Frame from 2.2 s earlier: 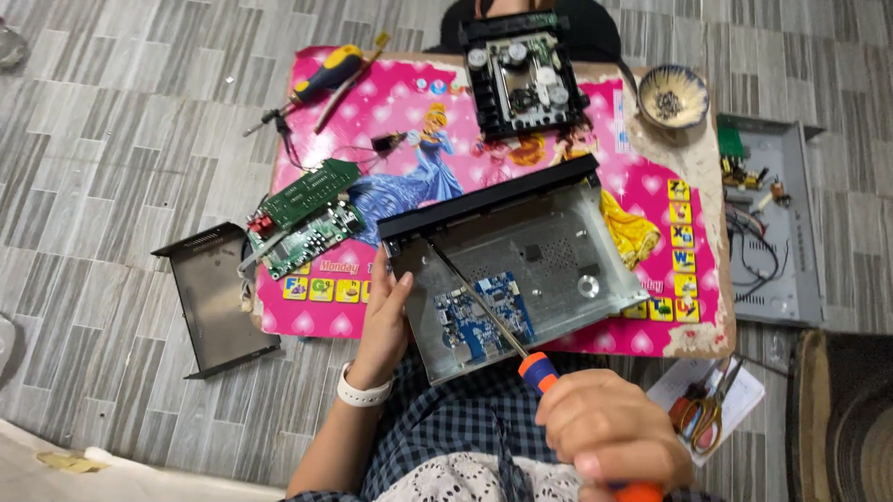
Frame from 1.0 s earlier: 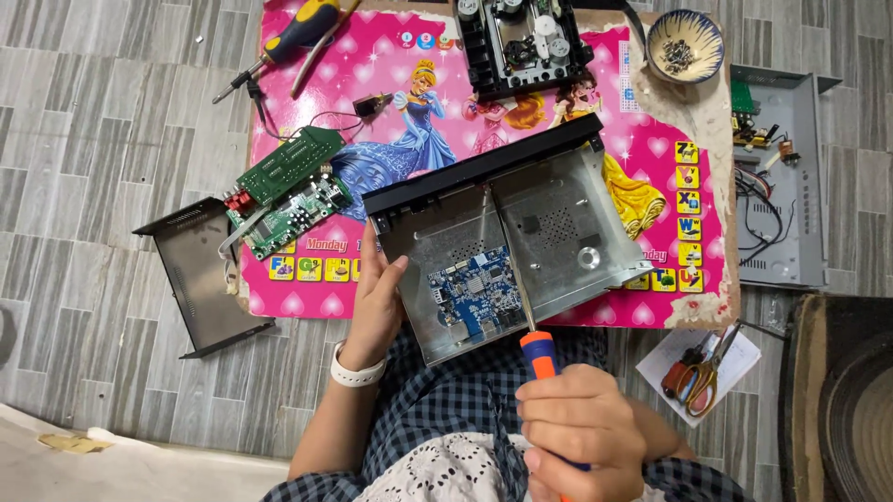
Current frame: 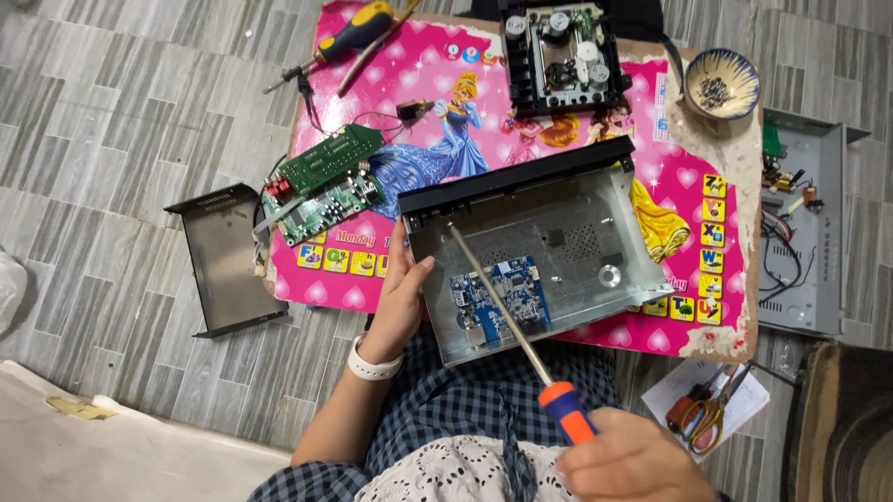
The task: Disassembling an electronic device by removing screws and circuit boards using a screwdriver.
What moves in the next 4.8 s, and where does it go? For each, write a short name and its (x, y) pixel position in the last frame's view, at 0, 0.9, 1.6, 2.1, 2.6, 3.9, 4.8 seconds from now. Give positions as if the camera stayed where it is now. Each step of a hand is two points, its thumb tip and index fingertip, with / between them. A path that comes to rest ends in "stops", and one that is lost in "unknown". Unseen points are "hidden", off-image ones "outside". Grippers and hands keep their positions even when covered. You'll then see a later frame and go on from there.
long screwdriver with blue and orange handle: (558, 397) (474, 376) (497, 375) (574, 334) (561, 339) (557, 385) (555, 388)
left hand: (428, 268)/(406, 217) (430, 268)/(411, 211) (429, 269)/(407, 218) (424, 268)/(402, 218) (407, 256)/(400, 217) (391, 240)/(405, 216) (390, 239)/(390, 208)
right hand: (606, 494)/outside (441, 471)/(458, 469) (490, 479)/(510, 468) (627, 409)/(627, 354) (601, 414)/(595, 339) (589, 441)/(574, 379) (588, 441)/(575, 381)

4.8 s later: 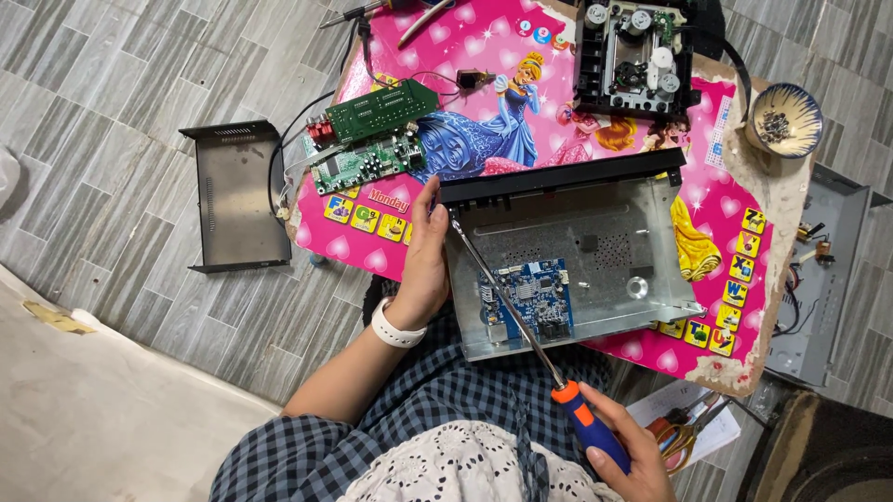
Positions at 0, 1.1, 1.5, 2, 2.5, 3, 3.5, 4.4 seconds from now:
long screwdriver with blue and orange handle: (565, 393) (554, 387) (550, 370) (633, 333) (598, 374) (561, 361) (603, 372) (682, 335)
metal DVD player chassis with black front panel and blue circuit board: (568, 257) (572, 258) (576, 262) (599, 252) (590, 255) (578, 255) (584, 254) (595, 242)
left hand: (439, 210)/(439, 178) (430, 213)/(446, 188) (449, 222)/(450, 189) (476, 255)/(466, 185) (479, 248)/(463, 186) (464, 246)/(455, 185) (474, 244)/(458, 177) (485, 246)/(464, 170)
right hand: (591, 452)/(586, 391) (577, 444)/(577, 388) (570, 430)/(583, 378) (623, 397)/(654, 355) (623, 439)/(627, 388) (585, 417)/(588, 368) (634, 439)/(629, 385) (697, 401)/(709, 351)

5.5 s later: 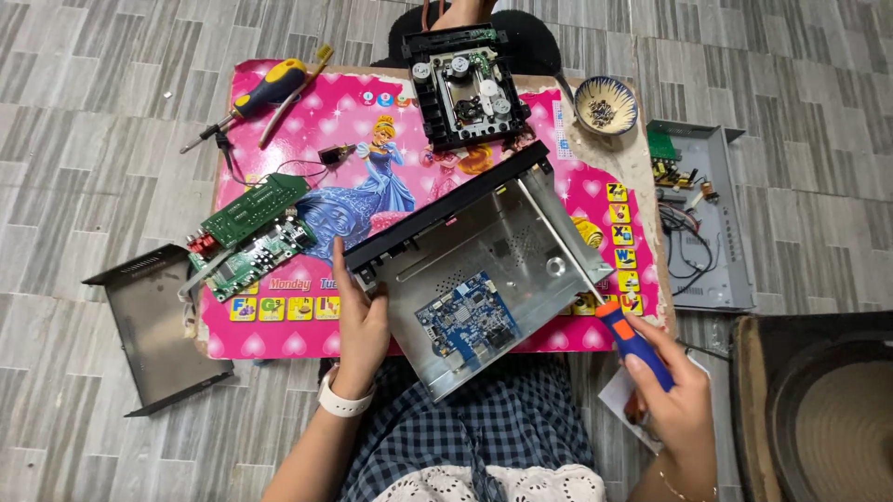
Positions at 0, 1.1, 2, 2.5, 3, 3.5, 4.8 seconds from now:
long screwdriver with blue and orange handle: (608, 311) (645, 318) (586, 342) (581, 360) (562, 367) (549, 347) (683, 326)
metal DVD player chassis with black front panel and blue circuit board: (474, 272) (466, 279) (469, 302) (471, 292) (478, 290) (476, 287) (488, 233)
left hand: (380, 302)/(337, 239) (373, 300)/(330, 241) (373, 310)/(338, 245) (373, 304)/(330, 242) (376, 306)/(335, 243) (372, 308)/(336, 244) (399, 314)/(387, 300)
right hand: (632, 367)/(634, 322) (677, 361)/(661, 327) (619, 394)/(615, 349) (613, 411)/(609, 368) (601, 417)/(591, 373) (613, 402)/(588, 363) (683, 381)/(685, 336)

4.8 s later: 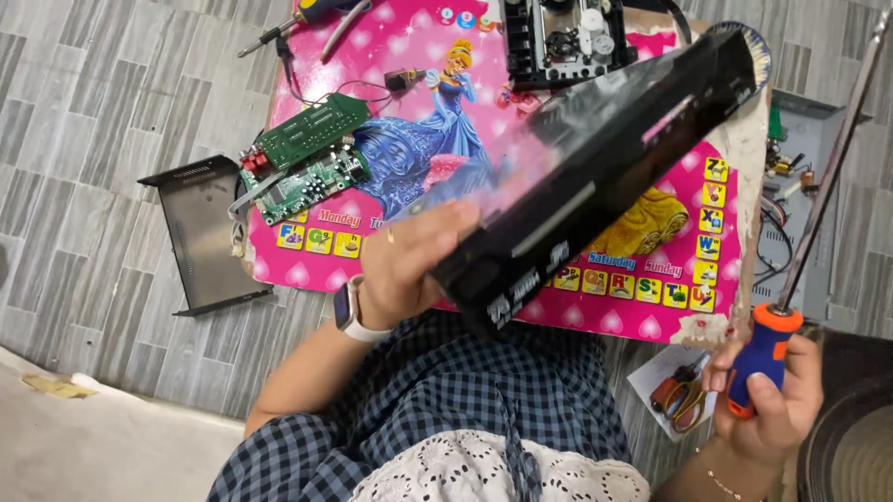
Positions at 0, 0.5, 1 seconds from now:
long screwdriver with blue and orange handle: (777, 319) (843, 382) (883, 445)
metal DVD player chassis with black front panel and blue circuit board: (586, 174) (568, 206) (554, 222)
left hand: (460, 251)/(453, 235) (454, 281)/(446, 269) (481, 303)/(482, 292)
right hand: (758, 378)/(775, 331) (821, 438)/(872, 383) outside

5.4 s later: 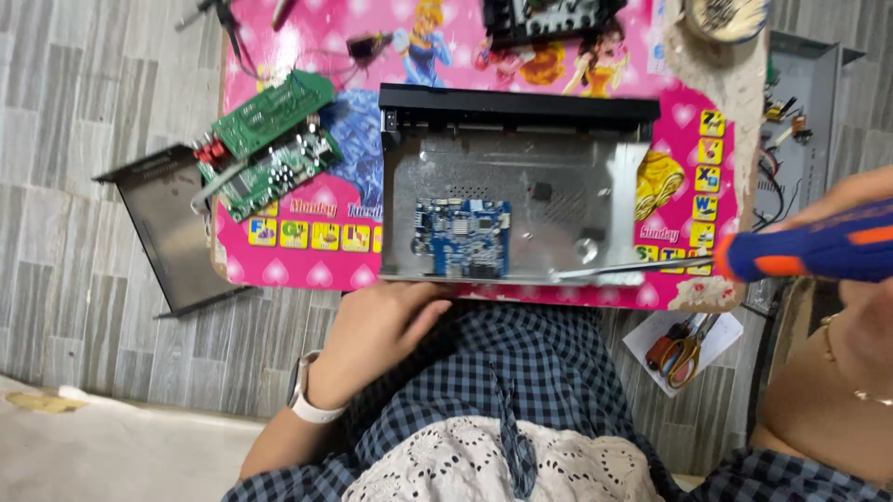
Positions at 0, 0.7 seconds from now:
long screwdriver with blue and orange handle: (726, 258) (607, 295)
metal DVD player chassis with black front panel and blue circuit board: (516, 188) (512, 251)
left hand: (439, 309)/(440, 294) (437, 204)/(422, 170)
right hand: (879, 298)/(792, 223) (731, 326)/(654, 256)

